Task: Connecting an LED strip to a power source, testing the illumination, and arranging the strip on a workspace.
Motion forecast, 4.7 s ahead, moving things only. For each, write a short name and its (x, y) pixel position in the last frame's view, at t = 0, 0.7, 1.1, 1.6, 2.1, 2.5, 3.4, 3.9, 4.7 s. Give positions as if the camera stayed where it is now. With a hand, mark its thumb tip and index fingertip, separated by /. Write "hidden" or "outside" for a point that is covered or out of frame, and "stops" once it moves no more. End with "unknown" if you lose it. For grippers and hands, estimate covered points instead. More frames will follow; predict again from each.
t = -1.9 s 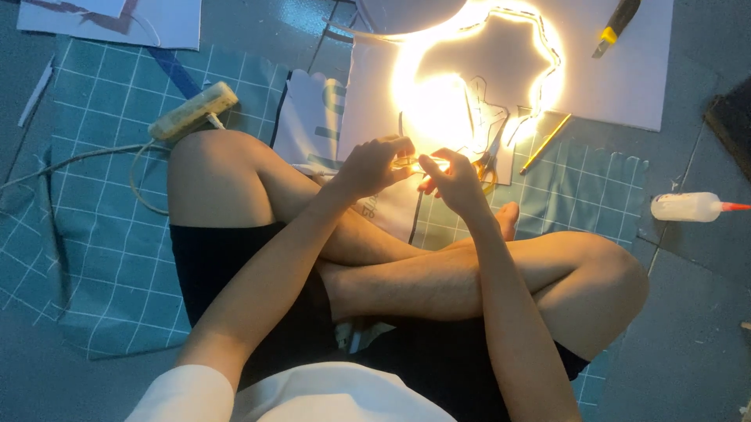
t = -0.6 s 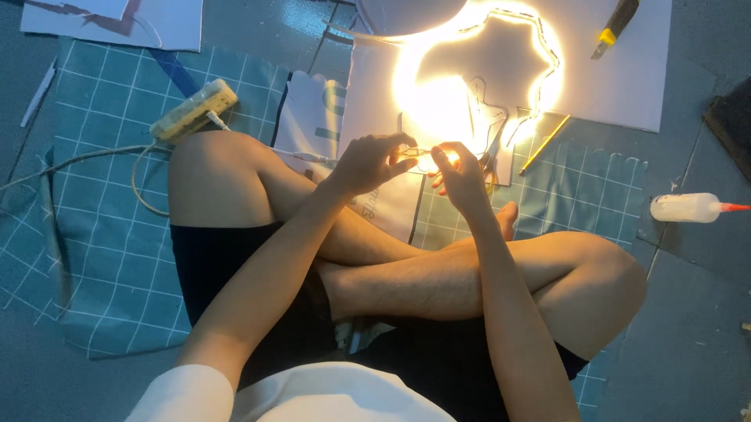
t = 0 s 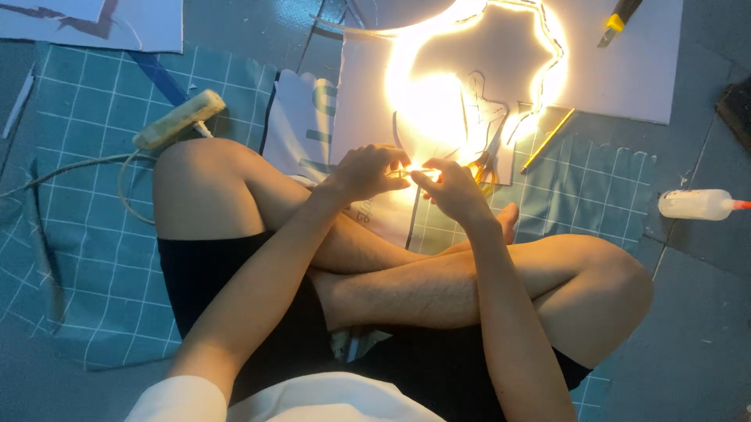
left hand: (407, 182)/(405, 168) (406, 174)/(399, 160) (399, 171)/(393, 158) (396, 172)/(390, 161) (397, 171)/(397, 154) (401, 167)/(395, 159) (411, 173)/(407, 158) (406, 173)/(406, 158) (408, 175)/(402, 165)
right hand: (412, 172)/(421, 172) (417, 166)/(424, 159) (423, 165)/(432, 157) (418, 169)/(429, 160) (429, 156)/(427, 164) (438, 157)/(432, 157) (423, 162)/(422, 156) (418, 163)/(431, 155) (410, 164)/(431, 172)

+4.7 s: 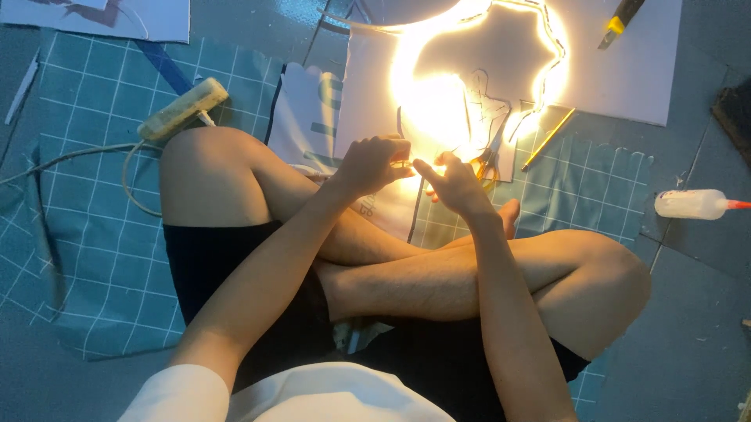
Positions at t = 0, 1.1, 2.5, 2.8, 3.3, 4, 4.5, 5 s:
bent white LED strip: (469, 75) (471, 71) (468, 71) (469, 82) (468, 80) (464, 37) (464, 47) (463, 61)
white power cord with clear connector: (401, 163) (402, 152) (402, 153) (397, 161) (398, 161) (340, 98) (385, 125) (391, 156)
left hand: (411, 171)/(405, 160) (406, 159)/(405, 145) (410, 162)/(411, 148) (406, 167)/(404, 154) (406, 167)/(405, 156) (346, 90)/(356, 96) (394, 133)/(388, 122) (402, 165)/(395, 154)
right hand: (413, 160)/(433, 168) (427, 151)/(442, 160) (425, 153)/(428, 150) (521, 119)/(542, 129) (497, 129)/(500, 140) (567, 129)/(562, 129) (511, 138)/(518, 146) (467, 161)/(485, 163)

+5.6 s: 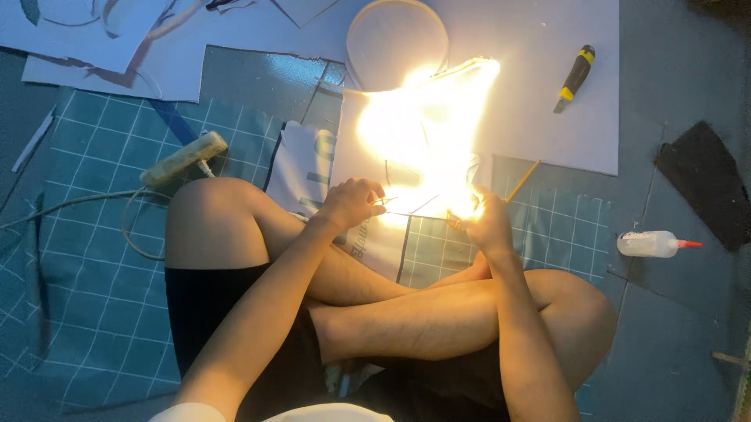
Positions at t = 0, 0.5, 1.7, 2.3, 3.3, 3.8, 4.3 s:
bent white LED strip: (429, 123) (433, 126) (426, 140) (426, 137) (430, 141) stops
white power cord with clear connector: (378, 200) (378, 200) (384, 191) stops
left hand: (385, 210)/(381, 199) (387, 209)/(381, 199) (393, 199)/(389, 187) (396, 196)/(393, 183) (396, 198)/(398, 182) stops
right hand: (453, 211)/(463, 200) (455, 207)/(459, 203) (428, 195)/(419, 220) (422, 181)/(418, 194) (414, 196)/(417, 207) unknown

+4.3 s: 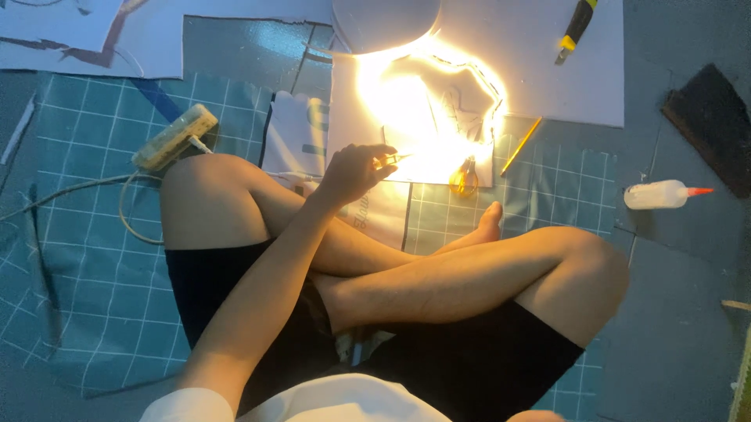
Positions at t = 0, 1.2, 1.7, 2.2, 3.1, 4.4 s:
bent white LED strip: (429, 105) (422, 96) (429, 101) (435, 106) (449, 97) (490, 93)
white power cord with clear connector: (386, 159) (379, 161) (386, 165) (371, 172) (381, 162) (327, 144)
left hand: (395, 168)/(396, 151) (390, 168)/(383, 154) (393, 173)/(387, 158) (379, 174)/(374, 165) (393, 150)/(391, 171) (344, 132)/(346, 142)
right hand: outside (408, 159)/(410, 157) (415, 163)/(419, 160) (425, 160)/(427, 161) (402, 156)/(400, 158) (335, 82)/(340, 65)

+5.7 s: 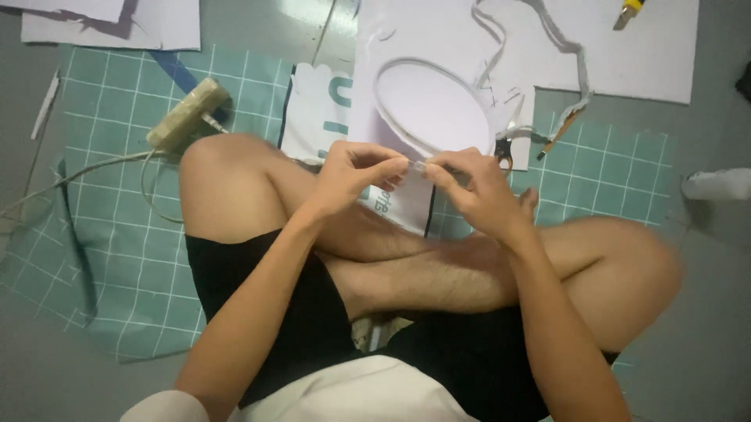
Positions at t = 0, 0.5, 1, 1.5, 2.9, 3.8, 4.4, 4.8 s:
coiled white LED strip: (432, 108) (451, 110) (446, 109) (446, 109) (450, 112) (456, 104) (459, 111) (473, 107)
left hand: (405, 167)/(405, 162) (407, 170)/(406, 165) (411, 174)/(409, 169) (409, 174)/(407, 170) (410, 177)/(410, 166) (410, 182)/(412, 179) (409, 182)/(411, 175) (417, 174)/(413, 161)
right hand: (430, 168)/(425, 178) (431, 168)/(427, 188) (428, 172)/(426, 192) (429, 172)/(427, 193) (427, 177)/(415, 181) (423, 182)/(413, 182) (423, 179)/(416, 177) (460, 165)/(457, 162)

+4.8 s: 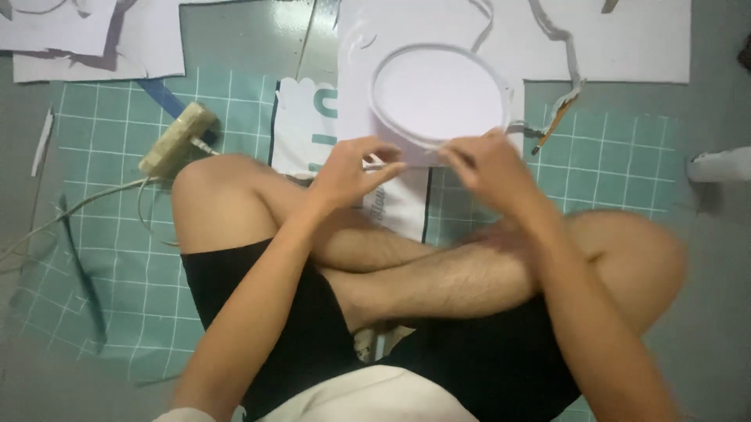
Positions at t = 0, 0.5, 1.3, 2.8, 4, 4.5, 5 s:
coiled white LED strip: (439, 96) (471, 77) (459, 79) (455, 74) (457, 88) (458, 90) (452, 81)
white power cord with clear connector: (375, 165) (391, 153) (399, 161) (403, 160) (405, 165) (408, 165) (403, 161)
left hand: (403, 168)/(399, 156) (384, 164)/(384, 152) (400, 165)/(408, 150) (405, 168)/(412, 147) (407, 173)/(412, 157) (406, 173)/(409, 157) (407, 168)/(415, 150)
right hand: (443, 156)/(441, 153) (448, 145)/(448, 158) (433, 152)/(432, 166) (424, 152)/(422, 166) (431, 159)/(426, 170) (431, 157)/(429, 167) (427, 155)/(421, 169)

